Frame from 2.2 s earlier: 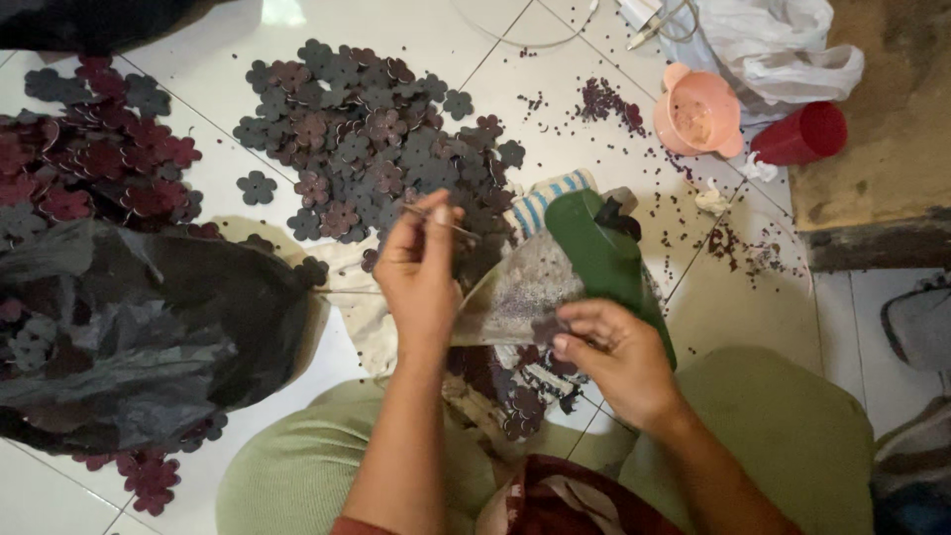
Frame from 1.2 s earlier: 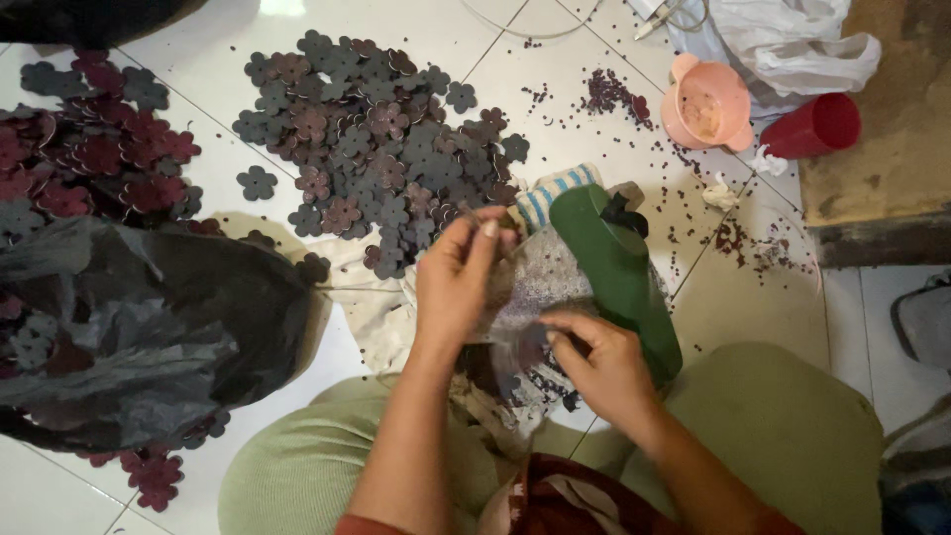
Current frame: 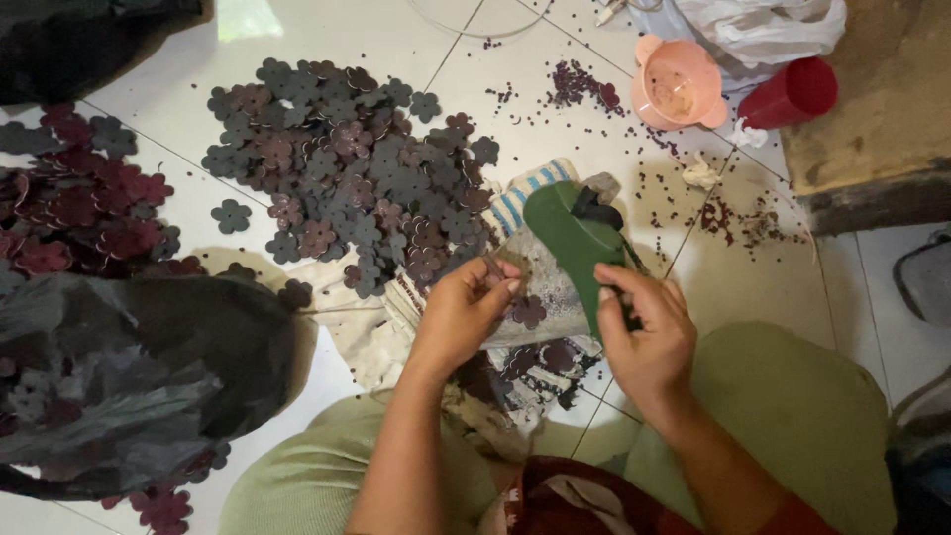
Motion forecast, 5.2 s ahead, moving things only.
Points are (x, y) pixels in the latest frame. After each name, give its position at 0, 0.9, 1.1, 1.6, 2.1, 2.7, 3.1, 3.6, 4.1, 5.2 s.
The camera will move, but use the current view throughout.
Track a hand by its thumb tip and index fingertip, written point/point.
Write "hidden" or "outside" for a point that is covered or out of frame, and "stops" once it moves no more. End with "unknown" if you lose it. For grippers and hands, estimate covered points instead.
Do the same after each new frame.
green shoe last: (585, 265) (592, 260) (592, 260) (586, 259) (924, 448) (700, 314) (598, 330) (880, 451) (573, 255) (587, 270)
thin metal hole punch: (496, 270) (505, 278) (516, 287) (536, 296) (555, 292) (557, 290) (554, 292) (550, 294) (527, 290) (391, 229)
left hand: (514, 287)/(517, 281) (517, 296)/(521, 291) (525, 303)/(530, 293) (535, 312)/(531, 305) (544, 312)/(544, 301) (547, 307)/(545, 297) (542, 309)/(534, 303) (545, 312)/(542, 300) (534, 305)/(534, 294) (392, 227)/(364, 196)
right hand: (604, 297)/(602, 271) (589, 297)/(589, 274) (601, 297)/(604, 273) (572, 318)/(634, 241) (704, 408)/(771, 308) (661, 410)/(712, 323) (600, 403)/(644, 332) (639, 391)/(710, 309) (582, 306)/(624, 236) (554, 345)/(554, 303)

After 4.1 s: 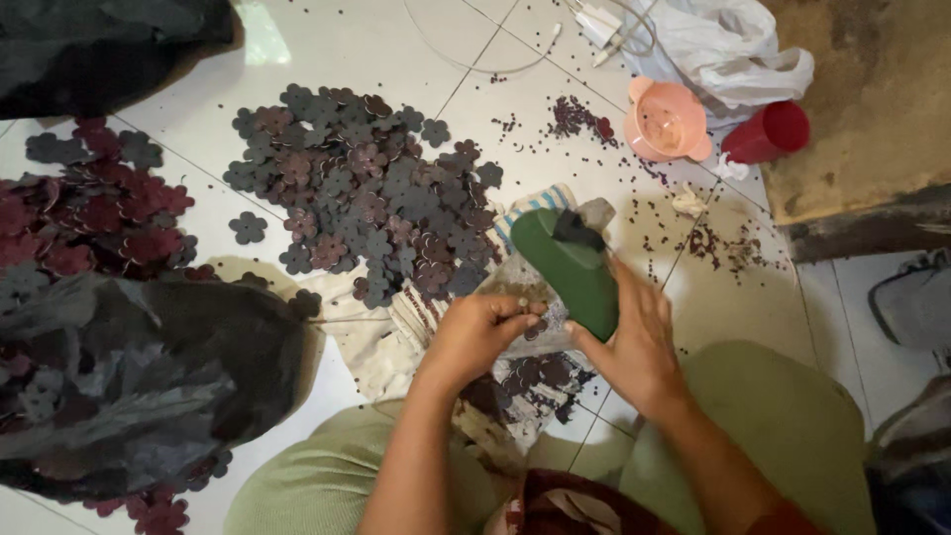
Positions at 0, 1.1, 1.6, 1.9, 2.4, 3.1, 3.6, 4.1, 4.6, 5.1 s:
green shoe last: (572, 273) (585, 288) (585, 288) (585, 288) (585, 288) (573, 283) (573, 283) (566, 278) (859, 424) (693, 326)
thin metal hole punch: (528, 308) (402, 246) (414, 249) (518, 323) (499, 372) (508, 294) (531, 308) (542, 321) (555, 317) (560, 318)
maroon leather flower: hidden hidden hidden (537, 363) (561, 320) (534, 335) (534, 335) (534, 335) hidden hidden
left hand: (534, 322)/(533, 312) (404, 244)/(378, 214) (417, 245)/(410, 221) (523, 332)/(523, 327) (510, 379)/(509, 363) (521, 308)/(525, 288) (536, 323)/(546, 302) (542, 331)/(554, 313) (547, 333)/(545, 328) (546, 334)/(551, 326)
right hand: (580, 324)/(619, 258) (552, 360)/(553, 320) (529, 389)/(527, 365) (546, 374)/(545, 352) (561, 332)/(567, 310) (591, 316)/(594, 296) (596, 316)/(611, 285) (572, 341)/(615, 268) (637, 410)/(691, 326) (640, 415)/(697, 338)

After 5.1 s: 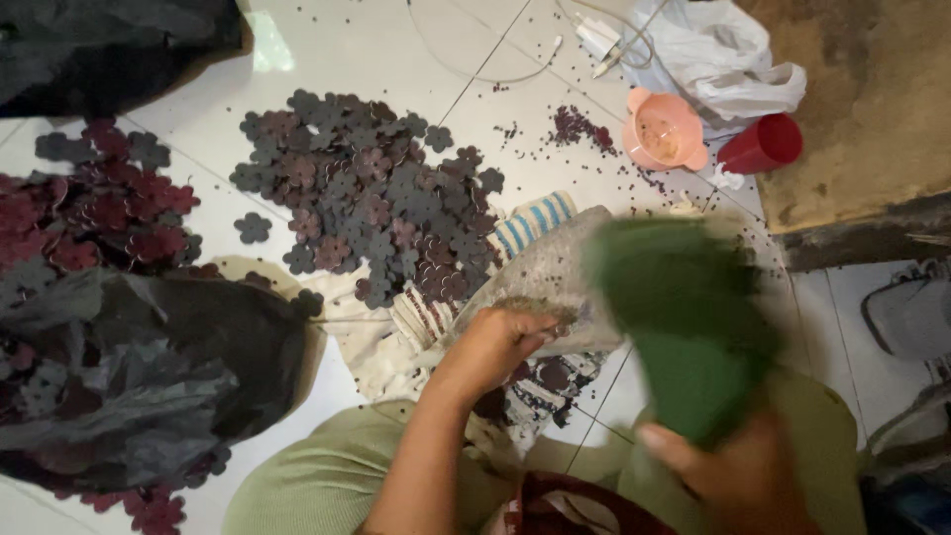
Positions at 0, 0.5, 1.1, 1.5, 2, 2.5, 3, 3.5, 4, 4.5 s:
green shoe last: (688, 330) (589, 343) (599, 322) (588, 287) (594, 299) stops
thin metal hole punch: (559, 322) (551, 327) (543, 331) (532, 315) (524, 292) (385, 255) (381, 253) (385, 253) (413, 255) (506, 285)
maroon leather flower: hidden hidden hidden (549, 327) (557, 335) (502, 291) hidden hidden hidden hidden
left hand: (545, 338)/(549, 330) (540, 339)/(544, 329) (539, 345)/(541, 337) (541, 329)/(552, 321) (527, 299)/(536, 299) (387, 247)/(376, 222) (380, 244)/(373, 223) (384, 244)/(378, 222) (410, 247)/(410, 225) (515, 292)/(519, 270)
right hand: (636, 419)/(692, 344) (601, 423)/(640, 347) (590, 393)/(643, 316) (591, 340)/(623, 296) (570, 351)/(581, 333) (534, 371)/(537, 337) (491, 421)/(487, 393) (496, 421)/(500, 409) (505, 439)/(511, 426) (553, 343)/(560, 314)

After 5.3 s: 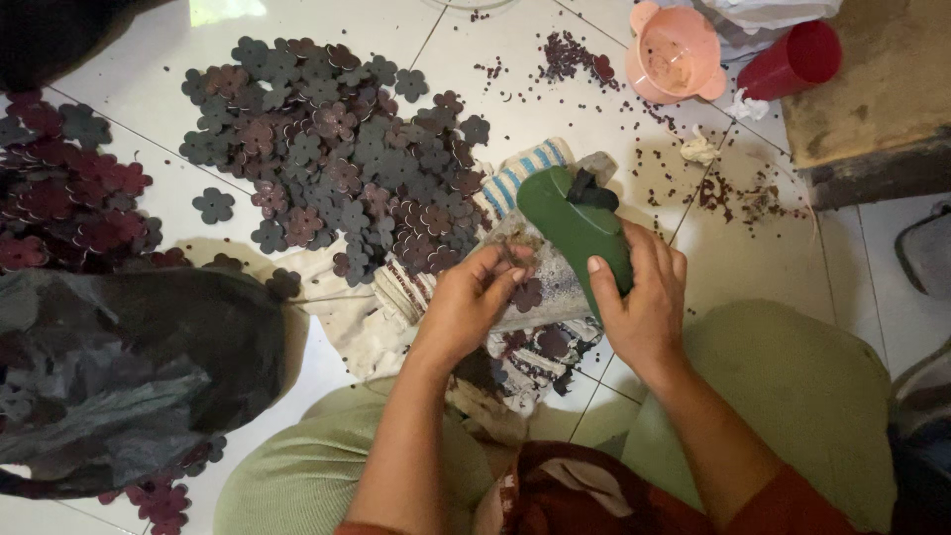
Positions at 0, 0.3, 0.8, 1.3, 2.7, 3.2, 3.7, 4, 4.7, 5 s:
green shoe last: (582, 238) (582, 237) (670, 244) (577, 294) (926, 527) (562, 235) (565, 262) stops
thin metal hole punch: (511, 262) (527, 273) (540, 280) hidden (548, 276) (525, 273) (523, 274) (521, 262) (359, 213) (319, 217)
maroon leather flower: (526, 294) (526, 294) (526, 294) (526, 294) (526, 294) (526, 294) (554, 276) (547, 282) hidden hidden
left hand: (520, 274)/(525, 259) (526, 288)/(533, 272) (533, 295)/(536, 288) (524, 296)/(522, 297) (537, 297)/(541, 278) (528, 291)/(538, 271) (534, 283)/(546, 271) (533, 275)/(543, 267) (370, 208)/(348, 179) (317, 214)/(304, 189)
right hand: (597, 263)/(619, 221) (588, 269)/(621, 220) (635, 323)/(688, 244) (581, 358)/(626, 281) (682, 358)/(776, 247) (572, 284)/(618, 212) (560, 294)/(573, 264) (562, 294)/(572, 271) (543, 316)/(541, 278) (493, 369)/(489, 343)

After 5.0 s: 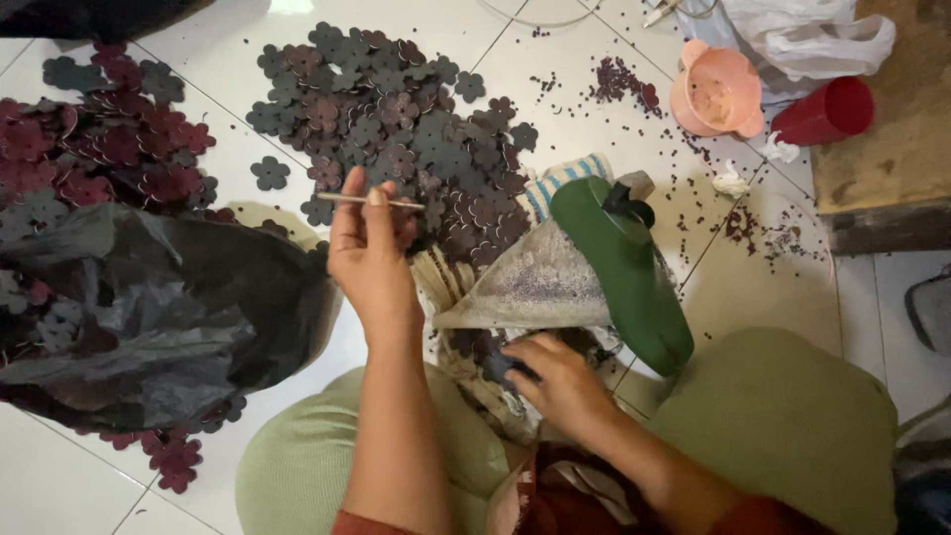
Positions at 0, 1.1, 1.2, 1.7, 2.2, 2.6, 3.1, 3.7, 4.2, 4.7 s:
green shoe last: (623, 272) (623, 272) (623, 272) (618, 256) (621, 271) (621, 271) (621, 271) (621, 271) (603, 246) outside
thin metal hole punch: (371, 201) (502, 225) (522, 240) (545, 269) (481, 230) (503, 240) (545, 271) (554, 279) (555, 288) hidden
dark brown leather flower: (505, 366) (561, 293) (557, 300) (557, 304) (553, 307) (553, 305) (558, 306) (558, 306) (558, 306) hidden
left hand: (372, 197)/(360, 173) (515, 235)/(518, 219) (534, 251)/(539, 238) (553, 286)/(555, 273) (496, 240)/(495, 224) (519, 252)/(518, 236) (555, 286)/(556, 272) (558, 291)/(556, 280) (557, 300)/(551, 293) (559, 304)/(561, 290)
right hand: (510, 371)/(510, 345) (566, 315)/(561, 298) (567, 328)/(561, 309) (633, 274)/(652, 237) (553, 324)/(563, 291) (556, 325)/(558, 300) (555, 326)/(566, 293) (583, 315)/(588, 290) (594, 309)/(647, 242) (698, 388)/(766, 279)

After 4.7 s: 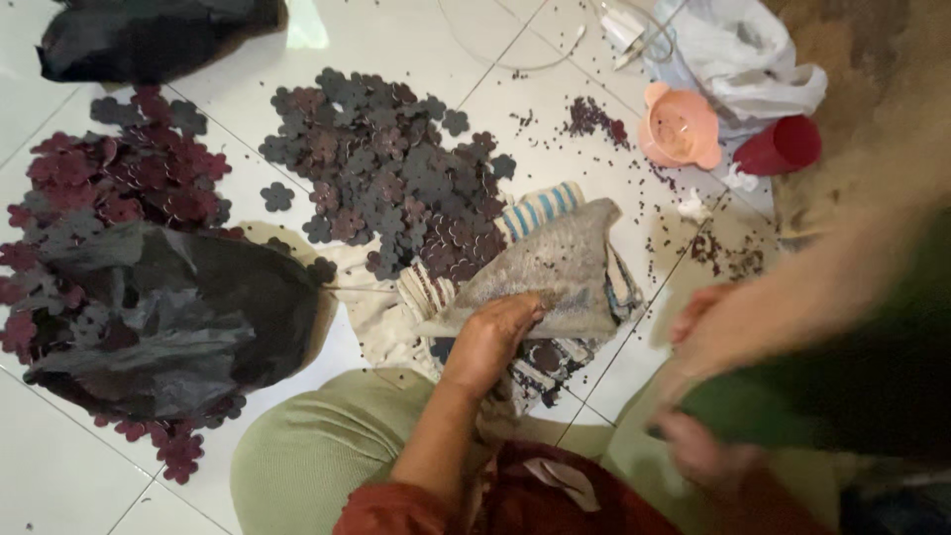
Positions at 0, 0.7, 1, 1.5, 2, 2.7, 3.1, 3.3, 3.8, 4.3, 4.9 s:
green shoe last: (840, 364) (876, 374) (583, 315) (623, 332) (573, 255) (589, 283) stops
thin metal hole punch: hidden hidden hidden hidden (529, 298) (469, 295) (359, 299) (363, 295) (367, 295) (371, 295) (391, 295)
left hand: (535, 320)/(537, 307) (535, 315)/(544, 300) (534, 315)/(540, 305) (538, 310)/(546, 291) (531, 305)/(531, 293) (471, 292)/(476, 284) (354, 287)/(348, 269) (348, 279)/(351, 263) (353, 276)/(358, 260) (358, 278)/(365, 263) (383, 273)/(389, 259)
right hand: (635, 390)/(692, 296) (639, 401)/(689, 323) (594, 382)/(638, 320) (597, 388)/(633, 303) (569, 312)/(613, 250) (547, 329)/(554, 305) (529, 322)/(532, 287) (495, 355)/(493, 325) (477, 378)/(480, 350) (475, 376)/(475, 345) (485, 357)/(488, 342)

